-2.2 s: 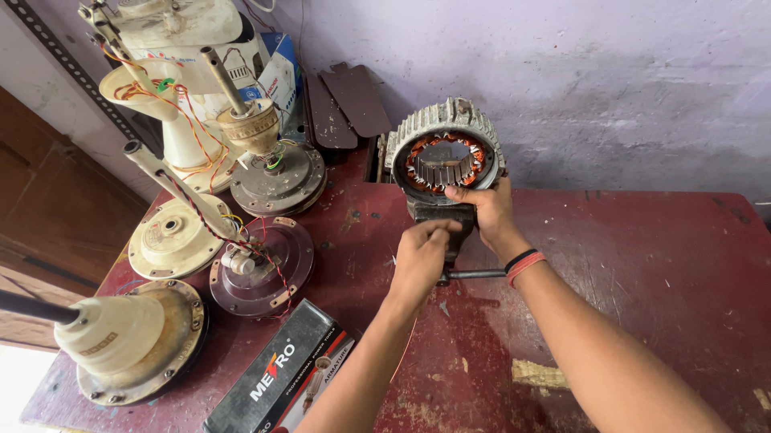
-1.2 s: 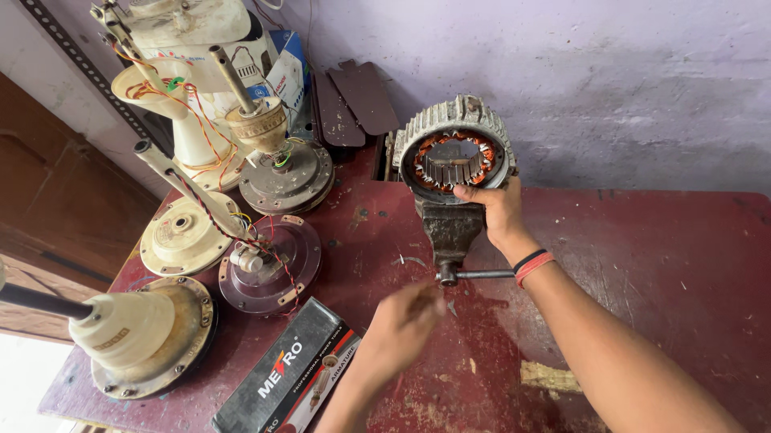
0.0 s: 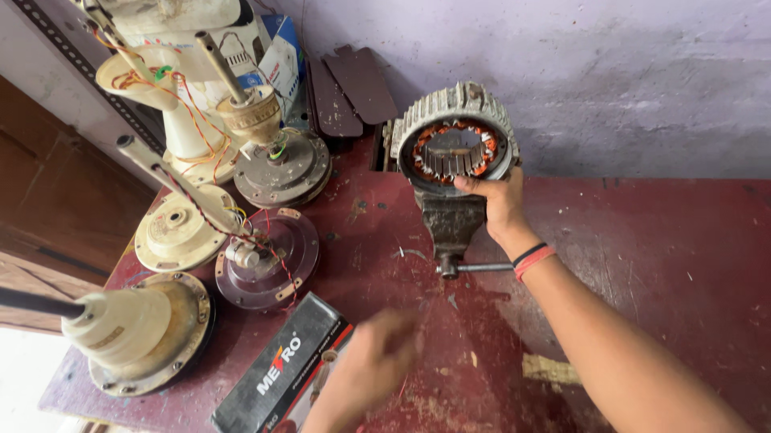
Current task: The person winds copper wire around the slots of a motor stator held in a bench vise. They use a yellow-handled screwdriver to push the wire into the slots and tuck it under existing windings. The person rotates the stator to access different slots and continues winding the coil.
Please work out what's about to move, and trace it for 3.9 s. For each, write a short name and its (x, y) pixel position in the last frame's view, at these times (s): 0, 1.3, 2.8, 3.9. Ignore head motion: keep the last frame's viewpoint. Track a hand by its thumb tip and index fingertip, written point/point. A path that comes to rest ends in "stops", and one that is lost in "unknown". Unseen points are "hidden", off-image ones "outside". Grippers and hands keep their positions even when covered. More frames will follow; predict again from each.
thin copper wire strand: (436, 289) (439, 304) (436, 287) (436, 287)
left hand: (410, 341)/(408, 326) (398, 395)/(411, 383) (445, 187)/(440, 157) (447, 189)/(444, 157)
right hand: (457, 180)/(464, 163) (458, 181)/(463, 164) (454, 182)/(467, 157) (551, 268)/(555, 257)

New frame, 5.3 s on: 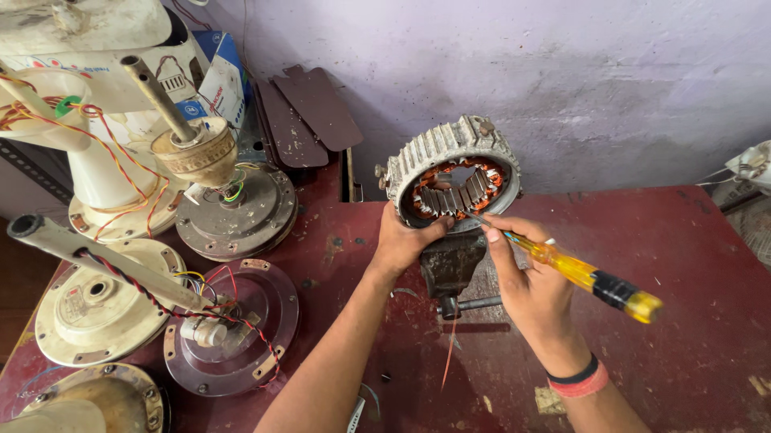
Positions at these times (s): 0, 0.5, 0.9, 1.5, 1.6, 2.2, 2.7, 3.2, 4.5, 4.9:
yellow-handled screwdriver: (557, 261) (553, 270) (523, 295) (503, 289) (503, 289) (498, 281) (510, 291) (531, 300) (464, 285) (490, 289)
right hand: (494, 233)/(496, 217) (493, 232)/(492, 221) (480, 238)/(485, 236) (470, 230)/(473, 228) (472, 229)/(473, 225) (469, 227)/(472, 223) (480, 236)/(483, 238) (486, 239)/(491, 241) (439, 232)/(443, 229) (455, 238)/(460, 237)

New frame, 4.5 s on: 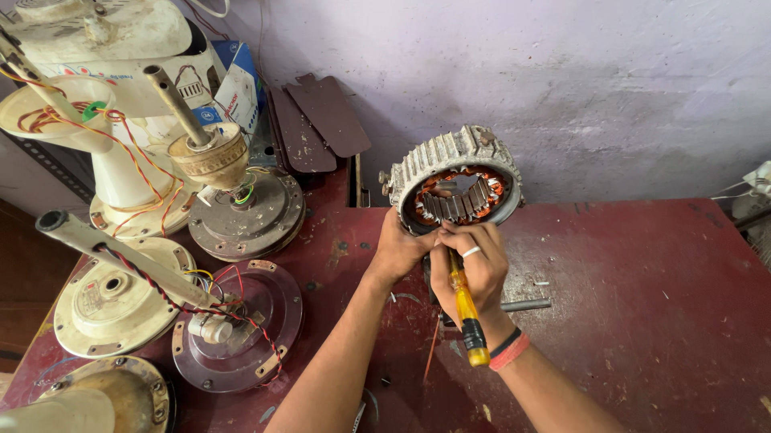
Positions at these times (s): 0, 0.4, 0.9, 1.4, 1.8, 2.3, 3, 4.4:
yellow-handled screwdriver: (461, 292) (486, 298) (527, 306) (521, 308) (536, 309) (514, 303) (495, 287) (617, 308)
right hand: (439, 240)/(442, 237) (454, 247)/(458, 246) (479, 255)/(481, 251) (477, 253)/(481, 255) (490, 255)/(495, 252) (480, 246)/(485, 248) (470, 237)/(475, 236) (597, 308)/(599, 298)

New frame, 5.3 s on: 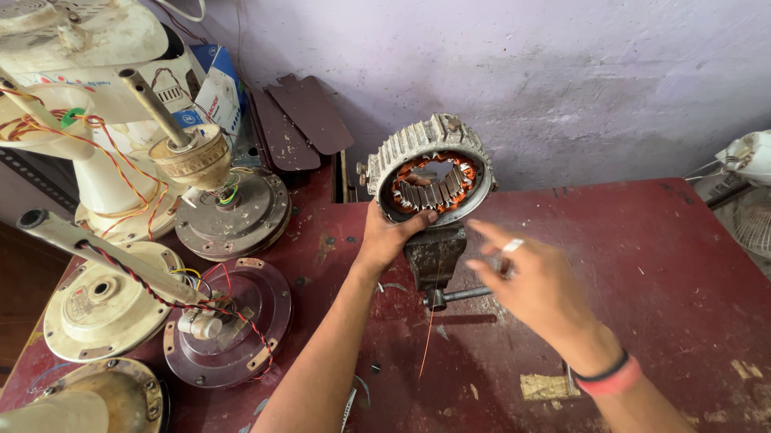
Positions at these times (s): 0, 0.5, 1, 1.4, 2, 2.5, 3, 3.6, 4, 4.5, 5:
thin copper wire strand: (429, 330) (427, 331) (436, 305) (421, 315) (395, 334) (395, 334) (395, 334) (427, 344) (416, 331) (434, 225) (442, 274)
left hand: (434, 217)/(425, 187) (434, 217)/(424, 187) (436, 218)/(426, 188) (436, 217)/(425, 187) (430, 219)/(422, 188) (431, 219)/(422, 190) (423, 231)/(388, 215) (423, 405)/(431, 391) (404, 404)/(404, 382) (456, 218)/(441, 225) (436, 315)/(438, 304)
right hand: (474, 268)/(476, 226) (447, 272)/(458, 271) outside/(412, 420) (480, 204)/(515, 153) (436, 214)/(438, 181) (436, 217)/(438, 183) (437, 212)/(440, 178) stops

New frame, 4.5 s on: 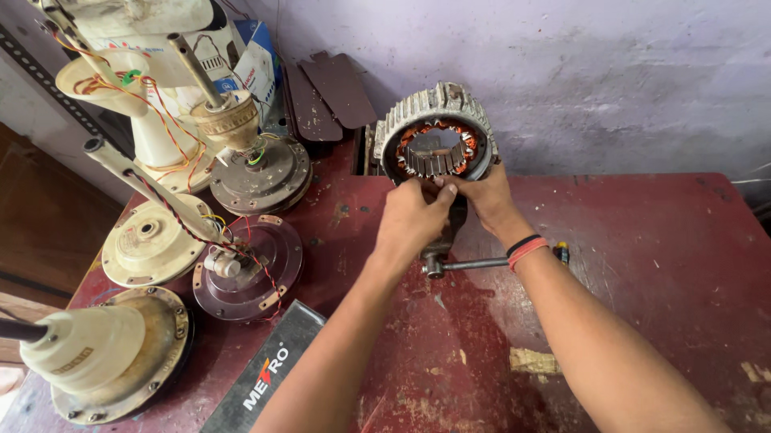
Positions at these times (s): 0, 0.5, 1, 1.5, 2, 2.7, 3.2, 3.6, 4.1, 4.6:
thin copper wire strand: (429, 192) (435, 241) (417, 312) (440, 211) (419, 288) (438, 235) (433, 251) (429, 263) (424, 280) (424, 280)
left hand: (450, 187)/(438, 195) (425, 280)/(430, 271) (394, 386)/(398, 373) (440, 226)/(453, 224) (396, 385)/(404, 374) (422, 277)/(439, 270) (389, 313)/(380, 289) (421, 189)/(375, 143) (434, 187)/(429, 160) (430, 193)/(428, 163)

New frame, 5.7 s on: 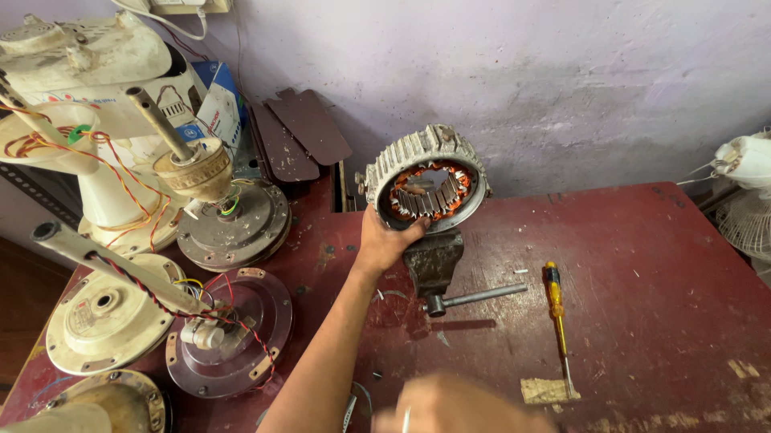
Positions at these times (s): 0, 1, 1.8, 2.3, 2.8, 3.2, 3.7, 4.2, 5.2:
yellow-handled screwdriver: (558, 320) (558, 320) (558, 320) (558, 320) (577, 268) (584, 254) (525, 254) (512, 247) (476, 266)
right hand: (417, 405)/(397, 388) outside (410, 420)/(412, 406) (557, 320)/(583, 310) (569, 298)/(565, 302) (506, 243)/(501, 225) (480, 240)/(477, 231) (473, 236)/(471, 229) (447, 238)/(456, 236)

